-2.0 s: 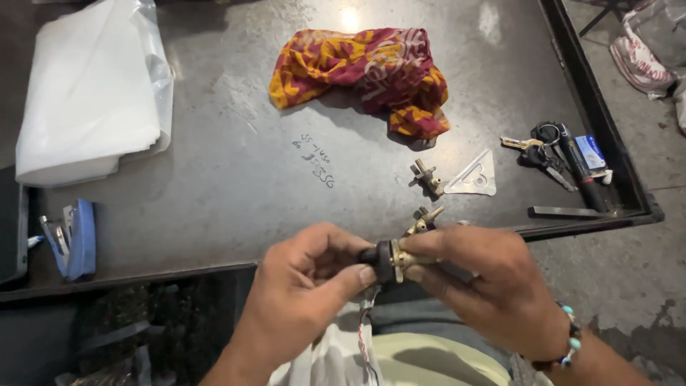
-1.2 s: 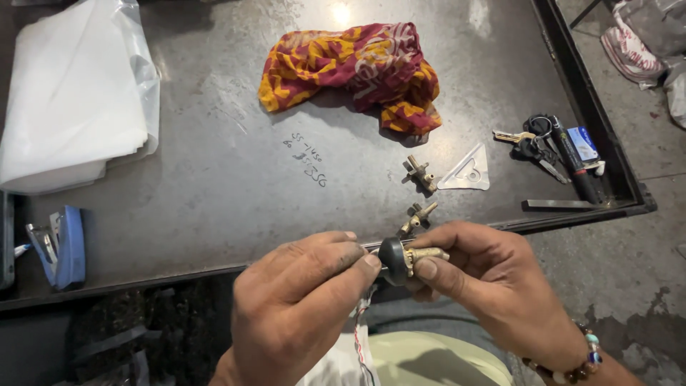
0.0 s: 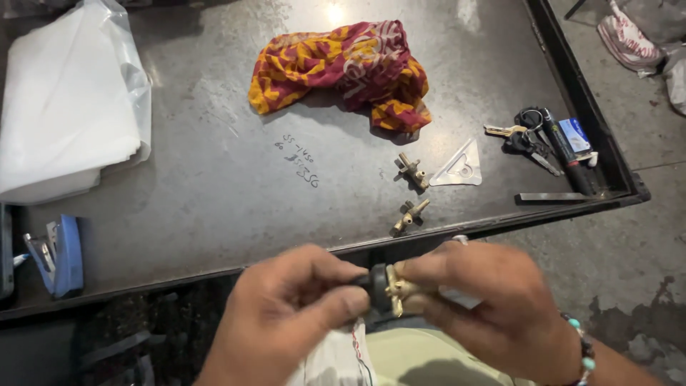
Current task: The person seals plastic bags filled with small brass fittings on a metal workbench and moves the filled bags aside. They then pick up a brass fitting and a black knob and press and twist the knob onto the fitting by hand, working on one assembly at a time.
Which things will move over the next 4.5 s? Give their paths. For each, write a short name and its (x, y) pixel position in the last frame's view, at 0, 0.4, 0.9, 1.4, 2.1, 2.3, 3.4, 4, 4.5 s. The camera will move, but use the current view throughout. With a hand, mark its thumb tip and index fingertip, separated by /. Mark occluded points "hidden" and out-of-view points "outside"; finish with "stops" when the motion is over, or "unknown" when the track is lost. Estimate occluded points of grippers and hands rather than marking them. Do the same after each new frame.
black round knob: (376, 288) (396, 284) (371, 301) (392, 296) (410, 294) (409, 295) (392, 310) (410, 297) (410, 292)
brass valve fitting: (405, 289) (427, 273) (399, 298) (417, 286) (440, 293) (440, 293) (427, 309) (446, 301) (448, 297)
left hand: (362, 303)/(359, 283) (376, 311)/(373, 296) (359, 312)/(355, 296) (369, 310)/(361, 291) (384, 323)/(387, 296) (379, 332)/(386, 301) (373, 304)/(378, 295) (389, 312)/(385, 296) (390, 307)/(386, 295)
right hand: (412, 301)/(405, 271) (426, 282)/(410, 282) (409, 307)/(404, 284) (414, 300)/(402, 292) (444, 308)/(431, 295) (444, 302)/(432, 294) (433, 328)/(431, 294) (436, 320)/(436, 301) (438, 317)/(440, 297)

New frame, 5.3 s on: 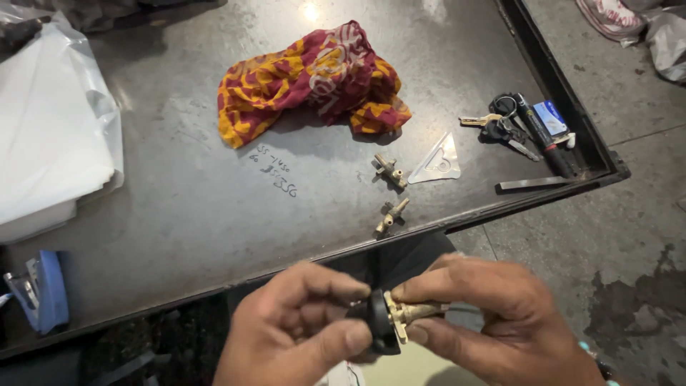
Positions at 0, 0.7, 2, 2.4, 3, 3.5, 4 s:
black round knob: (377, 321) (387, 295) (340, 226) (331, 233) (252, 248) (227, 240) (257, 262)
brass valve fitting: (409, 313) (417, 276) (279, 164) stops
brass valve fitting: (390, 172) (390, 172) (377, 216) (360, 227) (271, 238) (220, 234) (267, 254)
left hand: (361, 335)/(358, 302) (364, 317)/(363, 298) (327, 243)/(317, 225) (313, 253)/(304, 237) (241, 271)/(227, 257) (214, 265)/(214, 239) (252, 277)/(240, 262)
right hand: (412, 335)/(403, 302) (420, 285)/(405, 285) (397, 208)/(381, 219) (376, 217)/(360, 228) (288, 225)/(290, 239) (246, 241)/(243, 226) (298, 251)/(285, 243)

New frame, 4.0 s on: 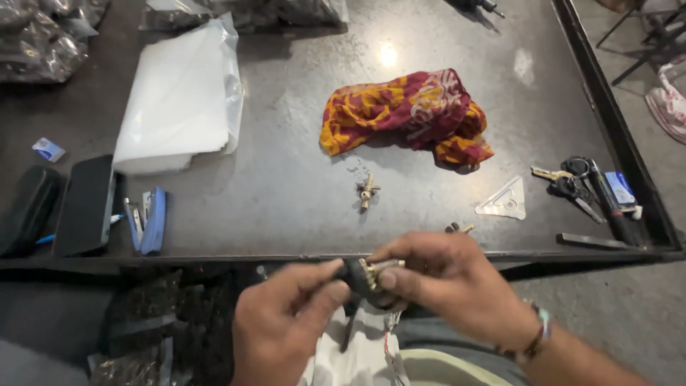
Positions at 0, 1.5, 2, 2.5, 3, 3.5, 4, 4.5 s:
black round knob: (353, 276) (371, 270) (359, 278) (369, 269) (374, 265) (367, 268) (378, 279) (384, 274)
brass valve fitting: (381, 269) (398, 267) (373, 274) (392, 267) (397, 259) (389, 267) (401, 276) (406, 269)
left hand: (345, 287)/(340, 272) (349, 280)/(350, 262) (343, 279)/(354, 272) (350, 278)/(353, 264) (353, 274)/(356, 259) (356, 280)/(363, 268) (366, 286)/(367, 269) (366, 284)/(370, 269)
right hand: (388, 275)/(375, 266) (401, 272)/(387, 268) (393, 287)/(381, 266) (396, 275)/(385, 264) (403, 260)/(393, 271) (398, 279)/(388, 262) (407, 287)/(397, 272) (413, 271)/(405, 280)

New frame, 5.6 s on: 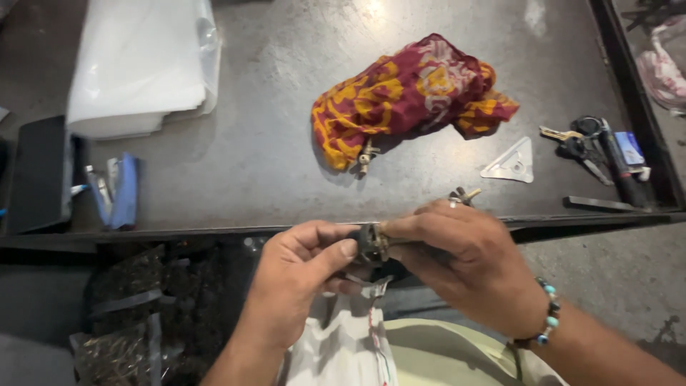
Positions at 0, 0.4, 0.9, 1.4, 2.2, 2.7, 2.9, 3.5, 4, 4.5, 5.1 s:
black round knob: (364, 242) (387, 235) (376, 230) (371, 245) (345, 233) (375, 243) (381, 238) (392, 241) (391, 237) (391, 253) (383, 260)
brass valve fitting: (385, 240) (405, 231) (400, 227) (391, 247) (352, 176) stops
brass valve fitting: (464, 197) (464, 197) (464, 197) (464, 197) (464, 197) (441, 200) (462, 191) (429, 201) (419, 213) (417, 227) (415, 212)
left hand: (351, 247)/(361, 235) (365, 246)/(372, 230) (363, 245)/(368, 228) (359, 252)/(365, 239) (329, 245)/(324, 222) (361, 258)/(360, 236) (364, 256)/(362, 231) (380, 260)/(377, 234) (378, 255)/(375, 228) (376, 271)/(378, 245) (370, 266)/(376, 255)
right hand: (399, 253)/(391, 231) (413, 230)/(402, 238) (405, 238)/(398, 223) (402, 254)/(397, 236) (463, 195)/(453, 164) (439, 210)/(444, 194) (473, 183)/(475, 174) (447, 236)/(443, 220) (432, 252)/(427, 237) (420, 272)/(423, 250) (421, 254)/(420, 237)

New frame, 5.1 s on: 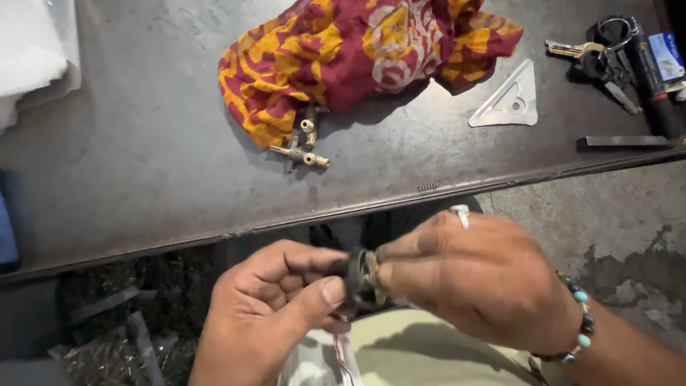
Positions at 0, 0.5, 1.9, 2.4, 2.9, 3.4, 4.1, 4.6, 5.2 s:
black round knob: (353, 277) (373, 263) (363, 273) (361, 279) (373, 289) (358, 261) (358, 252) (397, 248) (402, 240)
brass valve fitting: (374, 276) (405, 253) (396, 292) (400, 290) (408, 274) (385, 295) (395, 294) (430, 236) (441, 242)
left hand: (335, 290)/(344, 268) (349, 293)/(348, 271) (346, 298)/(351, 274) (347, 302)/(343, 277) (343, 303)/(337, 286) (335, 271)/(352, 250) (332, 253)/(347, 231) (362, 259)/(369, 249) (374, 256)/(370, 224)
right hand: (398, 289)/(394, 270) (414, 255)/(396, 252) (409, 291)/(401, 266) (401, 295)/(395, 266) (411, 268)/(395, 259) (408, 277)/(401, 247) (406, 271)/(397, 239) (440, 209)/(418, 216) (441, 214)/(418, 195)

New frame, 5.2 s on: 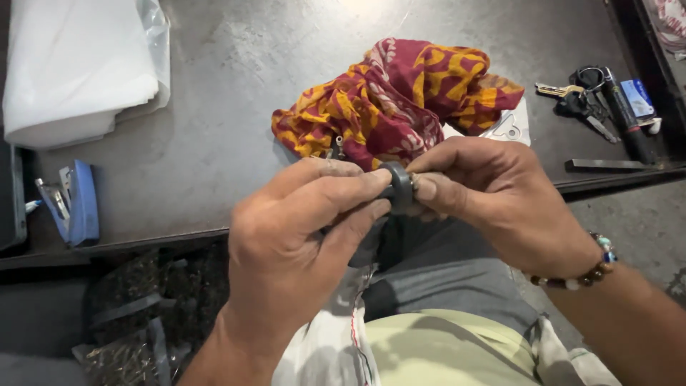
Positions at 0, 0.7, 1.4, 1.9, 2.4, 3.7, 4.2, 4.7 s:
black round knob: (397, 188) (376, 207) (388, 194) (376, 178) (382, 174) (378, 169) (376, 172) (385, 191)
brass valve fitting: (421, 182) (397, 208) (415, 191) (399, 176) (400, 177) (396, 173) (396, 172) (402, 167)
left hand: (378, 206)/(375, 174) (355, 207)/(364, 202) (369, 206)/(371, 184) (361, 195)/(360, 176) (367, 177)/(367, 163) (362, 182)/(359, 168) (359, 182)/(357, 177) (370, 206)/(370, 198)
right hand: (427, 188)/(411, 180) (406, 222)/(407, 194) (416, 202)/(409, 185) (403, 183)/(395, 170) (412, 180)/(402, 164) (410, 181)/(404, 157) (407, 186)/(403, 159) (410, 177)/(412, 151)

